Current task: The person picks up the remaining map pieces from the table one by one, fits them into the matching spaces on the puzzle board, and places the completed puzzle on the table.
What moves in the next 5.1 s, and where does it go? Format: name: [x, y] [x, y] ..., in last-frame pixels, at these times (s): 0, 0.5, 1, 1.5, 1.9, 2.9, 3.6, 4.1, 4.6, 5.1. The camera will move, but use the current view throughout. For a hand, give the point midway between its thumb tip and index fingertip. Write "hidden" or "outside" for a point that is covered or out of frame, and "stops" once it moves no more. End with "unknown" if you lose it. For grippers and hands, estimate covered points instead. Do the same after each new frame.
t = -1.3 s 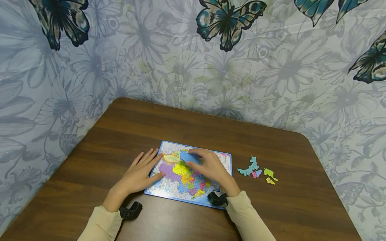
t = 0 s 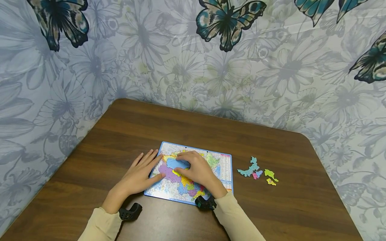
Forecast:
large blue map piece: [177, 163] [175, 164] [175, 164] [174, 161] [174, 159] [172, 159] stops

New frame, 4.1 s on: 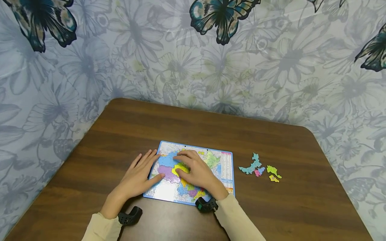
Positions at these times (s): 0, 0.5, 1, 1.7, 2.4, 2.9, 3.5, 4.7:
right hand: [174, 166] [174, 165] [174, 166] [174, 166] [179, 168] [185, 170] [195, 172] [214, 171]

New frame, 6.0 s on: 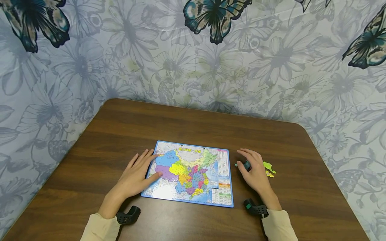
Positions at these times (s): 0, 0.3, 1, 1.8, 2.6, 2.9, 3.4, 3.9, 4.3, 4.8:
long teal map piece: [246, 165] [248, 162] [246, 162] [242, 159] [243, 156] [241, 154] [236, 153] [228, 152] [220, 153] [218, 151]
right hand: [239, 158] [246, 157] [247, 159] [246, 157] [249, 155] [248, 155] [242, 155] [235, 154] [228, 154] [225, 152]

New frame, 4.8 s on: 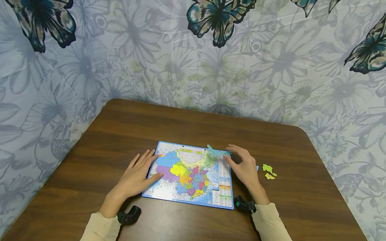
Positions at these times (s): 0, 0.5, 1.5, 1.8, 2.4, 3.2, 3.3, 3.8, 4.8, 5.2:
long teal map piece: [219, 153] [217, 155] [213, 160] [210, 160] [202, 161] [196, 163] stops
right hand: [226, 154] [224, 155] [216, 162] [214, 162] [207, 163] [200, 164] stops

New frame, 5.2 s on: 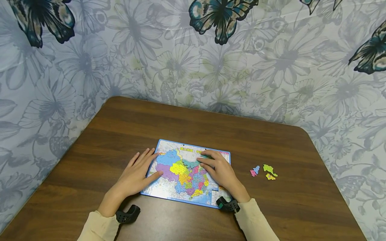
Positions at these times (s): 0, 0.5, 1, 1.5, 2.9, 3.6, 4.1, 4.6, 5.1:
right hand: [198, 164] [192, 167] [186, 172] [186, 173] [186, 174] [188, 175] [188, 174] [197, 172] [204, 172]

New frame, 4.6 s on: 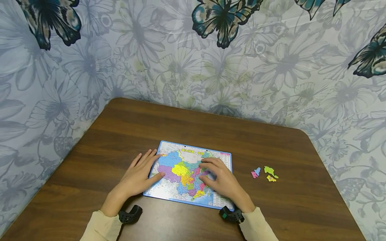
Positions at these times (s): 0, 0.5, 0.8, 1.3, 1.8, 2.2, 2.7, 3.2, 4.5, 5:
small yellow map piece: [271, 179] [271, 179] [271, 179] [271, 179] [271, 179] [271, 179] hidden hidden hidden [262, 177]
right hand: [199, 173] [206, 173] [214, 170] [228, 166] [239, 163] [246, 162] [254, 162] [264, 163] [268, 168] [264, 168]

